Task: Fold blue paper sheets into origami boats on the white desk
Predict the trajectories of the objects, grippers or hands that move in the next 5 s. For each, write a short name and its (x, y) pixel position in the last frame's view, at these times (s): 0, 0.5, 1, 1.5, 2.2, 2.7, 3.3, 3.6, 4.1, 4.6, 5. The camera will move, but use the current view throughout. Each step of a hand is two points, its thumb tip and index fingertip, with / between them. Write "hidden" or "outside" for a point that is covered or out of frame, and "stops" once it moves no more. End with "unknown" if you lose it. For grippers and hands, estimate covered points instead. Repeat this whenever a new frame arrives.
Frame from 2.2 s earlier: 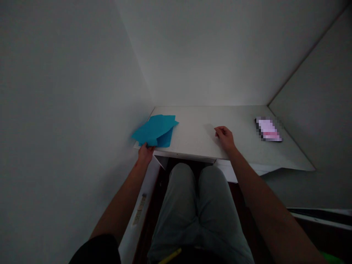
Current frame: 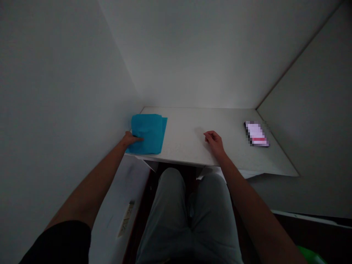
blue paper sheet: (147, 133) (159, 135) (201, 133) (201, 127) (199, 116) (202, 112) (201, 119) stops
left hand: (145, 138)/(134, 133) (158, 132)/(148, 124) (190, 135)/(183, 122) (195, 116)/(188, 108) (190, 111)/(188, 110) (191, 113)/(190, 111) (192, 116)/(190, 113) (192, 116)/(189, 110) (197, 122)/(195, 118) (198, 126)/(199, 124) (199, 133)/(201, 123)
right hand: (204, 133)/(205, 136) (204, 133)/(205, 136) (208, 122)/(209, 124) (214, 113)/(218, 110) (209, 117)/(208, 116) (214, 114)/(214, 114) (213, 115)/(214, 112) (209, 120)/(213, 111) (208, 118)/(205, 121) (204, 131)/(202, 126) (208, 132)/(204, 124)

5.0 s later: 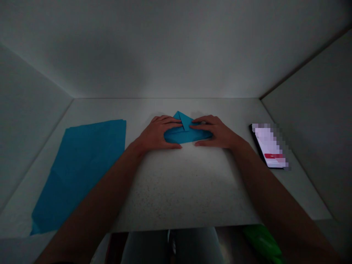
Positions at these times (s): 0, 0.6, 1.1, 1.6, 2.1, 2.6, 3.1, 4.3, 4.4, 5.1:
blue paper sheet: (184, 131) (184, 129) (184, 130) (186, 127) (186, 123) (190, 115) (192, 125) (191, 126) (190, 128) (189, 132)
left hand: (181, 149)/(184, 127) (177, 140)/(181, 129) (175, 128)/(177, 121) (176, 130)/(169, 122) (170, 119)/(167, 118) (169, 119)/(168, 109) (173, 131)/(179, 128) (174, 131)/(174, 120) (174, 129)/(172, 117) (175, 130)/(169, 124)
right hand: (196, 145)/(189, 129) (194, 138)/(189, 131) (197, 126)/(196, 120) (196, 126)/(201, 122) (202, 119)/(204, 120) (207, 117)/(208, 104) (201, 128)/(195, 121) (196, 129)/(196, 117) (195, 132)/(197, 115) (191, 140)/(194, 115)

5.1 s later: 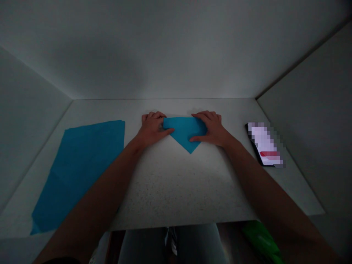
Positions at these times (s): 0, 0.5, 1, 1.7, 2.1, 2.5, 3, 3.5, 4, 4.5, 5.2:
blue paper sheet: (186, 131) (183, 118) (181, 117) (184, 121) (185, 120) (182, 108) (181, 110) (182, 116) (186, 114) (184, 110) (179, 125)
left hand: (173, 130)/(167, 124) (166, 117)/(161, 112) (164, 115)/(161, 113) (159, 114)/(163, 111) (165, 118)/(165, 113) (165, 115)/(159, 112) (168, 121)/(163, 114) (168, 120)/(163, 121) (166, 116)/(161, 119) (172, 129)/(168, 124) (179, 143)/(175, 112)
right hand: (189, 140)/(191, 115) (199, 120)/(205, 102) (208, 117)/(203, 114) (207, 114)/(203, 111) (203, 117)/(204, 113) (203, 115)/(205, 112) (201, 118)/(202, 112) (202, 117)/(205, 114) (203, 116)/(209, 114) (192, 126)/(195, 112) (185, 141)/(190, 106)

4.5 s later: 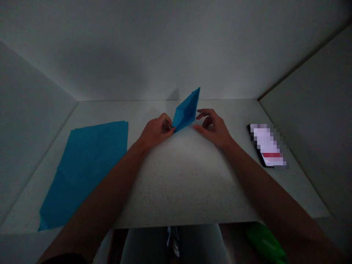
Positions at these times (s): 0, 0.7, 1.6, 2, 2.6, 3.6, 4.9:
blue paper sheet: (186, 111) (181, 125) (184, 130) (184, 132) (185, 137) (185, 136) (186, 123)
left hand: (174, 129)/(170, 125) (181, 144)/(177, 113) (183, 144)/(182, 114) (181, 141)/(178, 134) (183, 136)/(176, 137) (180, 137)/(180, 131) (176, 122)/(175, 115)
right hand: (194, 127)/(197, 113) (187, 141)/(192, 107) (191, 135)/(189, 114) (191, 142)/(192, 133) (190, 135)/(196, 136) (189, 136)/(192, 125) (197, 124)/(195, 113)

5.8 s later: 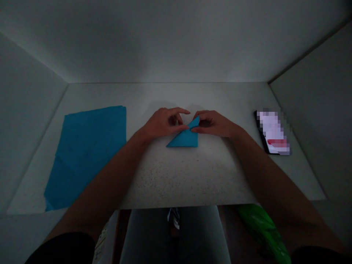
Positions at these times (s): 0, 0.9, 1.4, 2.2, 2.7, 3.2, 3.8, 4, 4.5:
blue paper sheet: (187, 136) (189, 117) (191, 120) (189, 118) (189, 118) (188, 117) stops
left hand: (188, 128)/(189, 117) (191, 123)/(190, 115) (192, 129)/(193, 108) (190, 125)/(192, 106) (190, 125)/(193, 107) (185, 122)/(190, 107) (183, 119)/(191, 107) (182, 118)/(190, 106) (178, 114)/(188, 105)
right hand: (192, 131)/(196, 129) (194, 119)/(195, 105) (190, 125)/(194, 110) (191, 122)/(194, 109) (191, 123)/(193, 110) (191, 122)/(193, 109) (192, 120)/(193, 108) (193, 119)/(192, 109) (194, 117)/(191, 109)

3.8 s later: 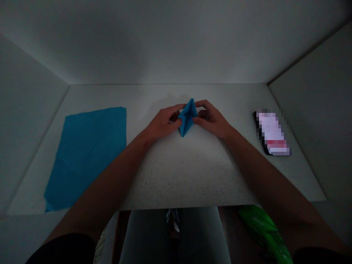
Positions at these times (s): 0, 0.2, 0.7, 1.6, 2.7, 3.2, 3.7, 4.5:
blue paper sheet: (188, 117) (188, 117) (187, 117) (188, 114) (189, 115) (190, 118) (191, 97) (190, 107)
left hand: (183, 120)/(190, 108) (181, 118)/(189, 107) (177, 115)/(188, 106) (184, 116)/(182, 113) (183, 115)/(178, 120) (185, 110)/(179, 119) (170, 94)/(169, 99) (174, 98)/(170, 109)
right hand: (192, 121)/(192, 109) (192, 120)/(191, 109) (194, 117)/(191, 110) (196, 117)/(193, 115) (195, 111)/(198, 116) (195, 111)/(198, 117) (217, 93)/(213, 98) (207, 102)/(202, 111)

